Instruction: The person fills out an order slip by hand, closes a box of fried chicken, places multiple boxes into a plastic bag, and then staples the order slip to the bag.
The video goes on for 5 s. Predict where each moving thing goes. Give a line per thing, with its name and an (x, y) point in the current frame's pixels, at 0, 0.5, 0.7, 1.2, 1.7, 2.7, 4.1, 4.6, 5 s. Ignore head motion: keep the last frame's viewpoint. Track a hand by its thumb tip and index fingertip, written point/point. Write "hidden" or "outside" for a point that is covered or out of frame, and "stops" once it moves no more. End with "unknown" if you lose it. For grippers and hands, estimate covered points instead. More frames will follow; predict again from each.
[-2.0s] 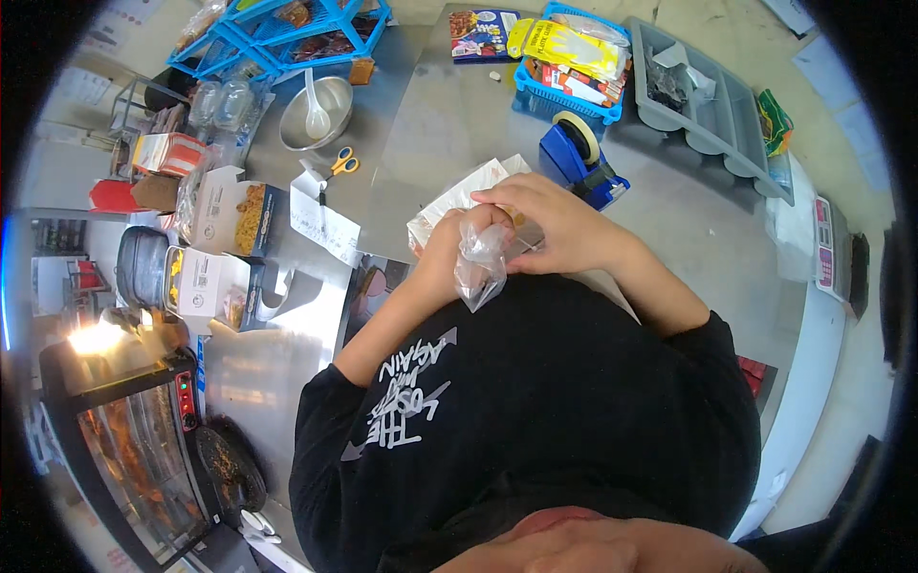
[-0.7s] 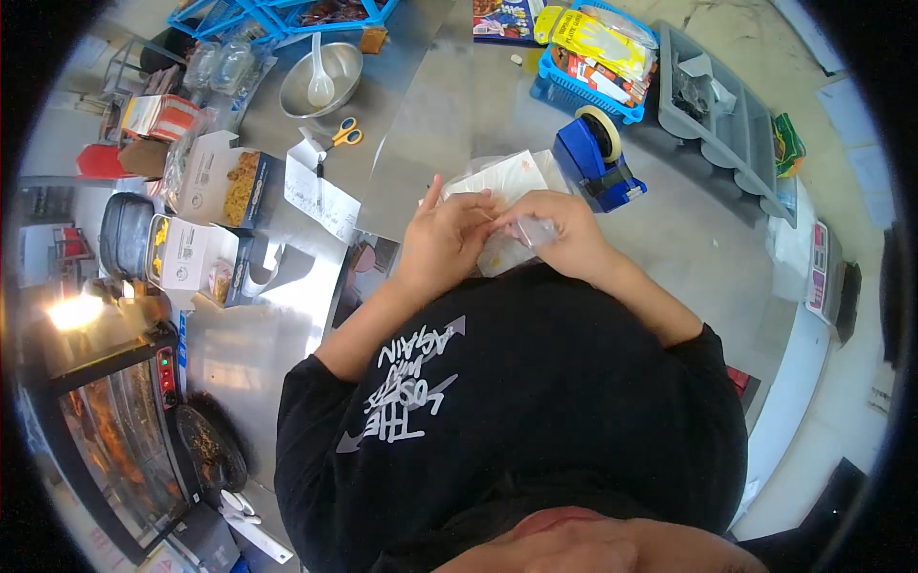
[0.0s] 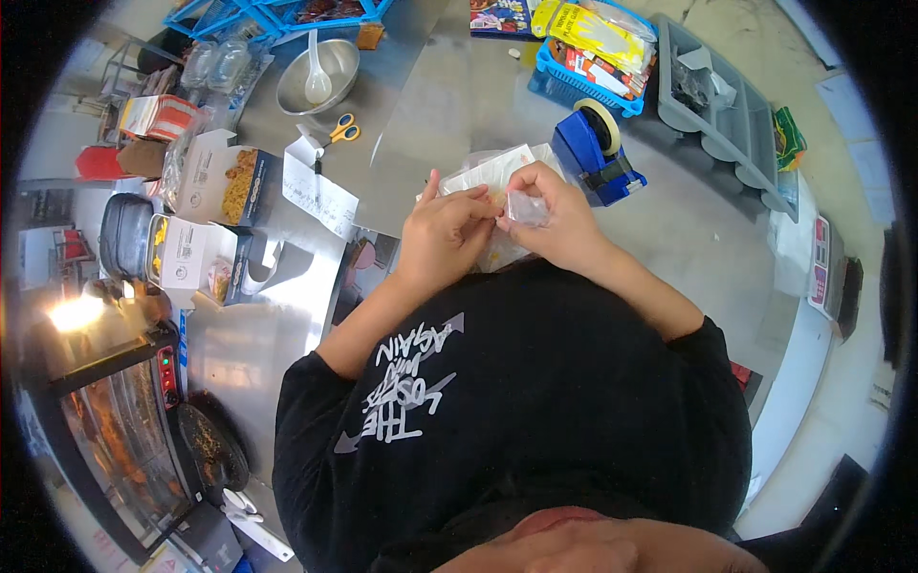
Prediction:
clear plastic bag of food boxes: (502, 201) (499, 212) (499, 210) (497, 237) (481, 220) (487, 211) (485, 153) (484, 144) (484, 144)
long white order slip: (318, 191) (318, 191) (318, 191) (318, 191) (318, 191) (318, 191) (321, 185) (302, 181) (292, 167)
left hand: (488, 221)/(492, 213) (468, 210)/(470, 197) (448, 139)/(467, 138) (496, 203)/(502, 198) (475, 183)/(485, 185) (468, 274)/(413, 188) (320, 147)/(291, 148) (315, 190)/(299, 197) (279, 183)/(269, 180)
right hand: (504, 220)/(515, 191) (528, 237)/(533, 181) (560, 238)/(562, 186) (543, 253)/(556, 187) (525, 252)/(533, 169) (500, 240)/(465, 210) (496, 143)/(474, 115) (646, 178)/(646, 161) (647, 171)/(645, 153)

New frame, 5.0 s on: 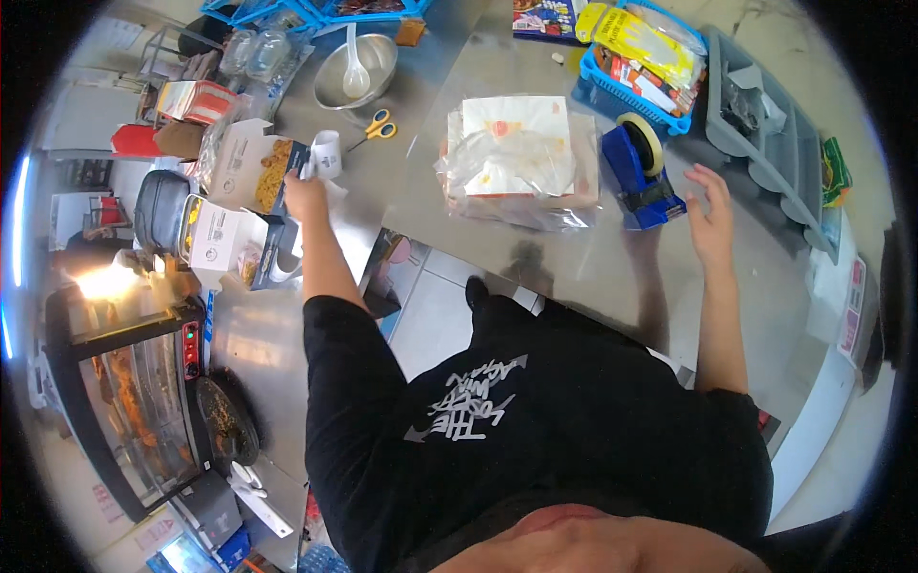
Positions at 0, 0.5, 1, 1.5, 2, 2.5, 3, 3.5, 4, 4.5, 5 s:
long white order slip: (326, 160) (280, 169) (557, 318) (623, 229) (605, 242) (588, 255) (536, 203) (520, 166) stops
blue tape dispenser: (640, 172) (640, 172) (640, 172) (640, 172) (641, 172) (649, 171) (649, 171) (649, 171) (637, 156) (629, 136) (631, 136)
left hand: (312, 176)/(302, 172) (273, 182)/(270, 177) (549, 310)/(560, 289) (620, 267)/(622, 214) (620, 217)/(642, 189) (620, 209)/(640, 178) (545, 172)/(561, 132) (577, 238)/(588, 164) (667, 197)/(681, 213) (649, 173)/(664, 187) (651, 197)/(647, 194)
right hand: (690, 196)/(689, 176) (683, 201)/(682, 177) (630, 257)/(593, 207) (652, 235)/(639, 218) (661, 194)/(655, 196) (701, 229)/(697, 224) (558, 74)/(567, 64) (584, 92)/(589, 80) (686, 211)/(681, 212) (655, 162)/(648, 161) (681, 311)/(679, 313)

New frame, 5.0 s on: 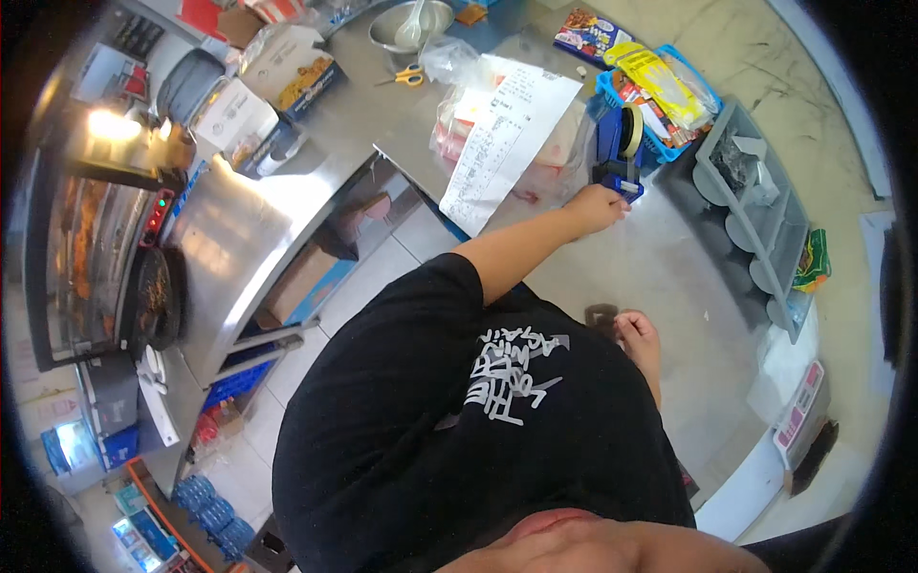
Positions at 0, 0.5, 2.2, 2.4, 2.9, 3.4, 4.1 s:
clear plastic bag of food boxes: (505, 132) (505, 132) (666, 549) hidden hidden hidden hidden
long white order slip: (508, 143) (508, 143) (626, 550) hidden hidden hidden hidden
left hand: (621, 210)/(619, 210) (585, 194)/(597, 198) (546, 353)/(557, 321) (479, 335)/(477, 302) (288, 186)/(291, 190) (281, 188)/(286, 195) (258, 222)/(262, 226)
right hand: (621, 319)/(618, 321) (647, 307)/(648, 309) (697, 539)/(701, 536) (724, 520)/(725, 524) (544, 261)/(544, 238) (326, 96)/(327, 87) (357, 29)/(356, 36)

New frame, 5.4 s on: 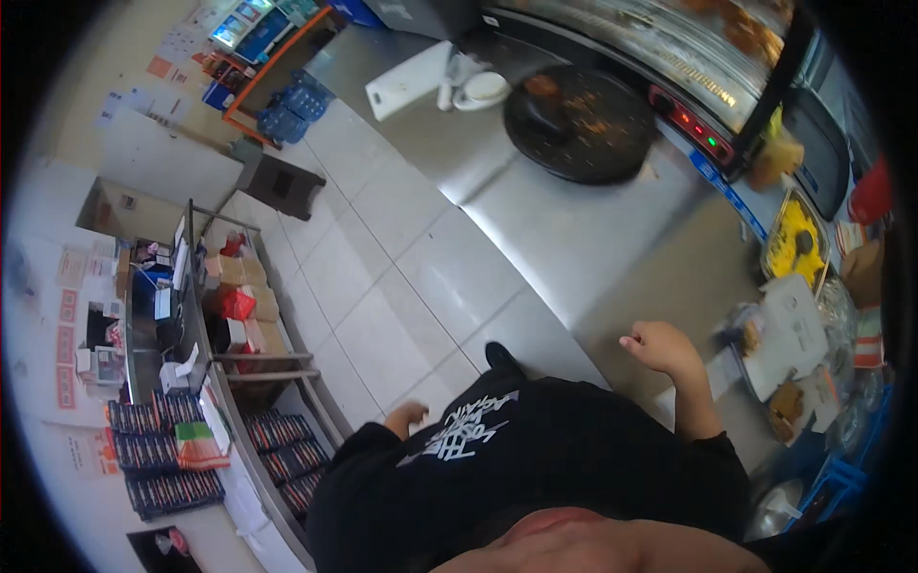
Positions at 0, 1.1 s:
left hand: (430, 415)/(431, 412) (327, 166)/(323, 160)
right hand: (624, 340)/(638, 343) (350, 135)/(347, 142)

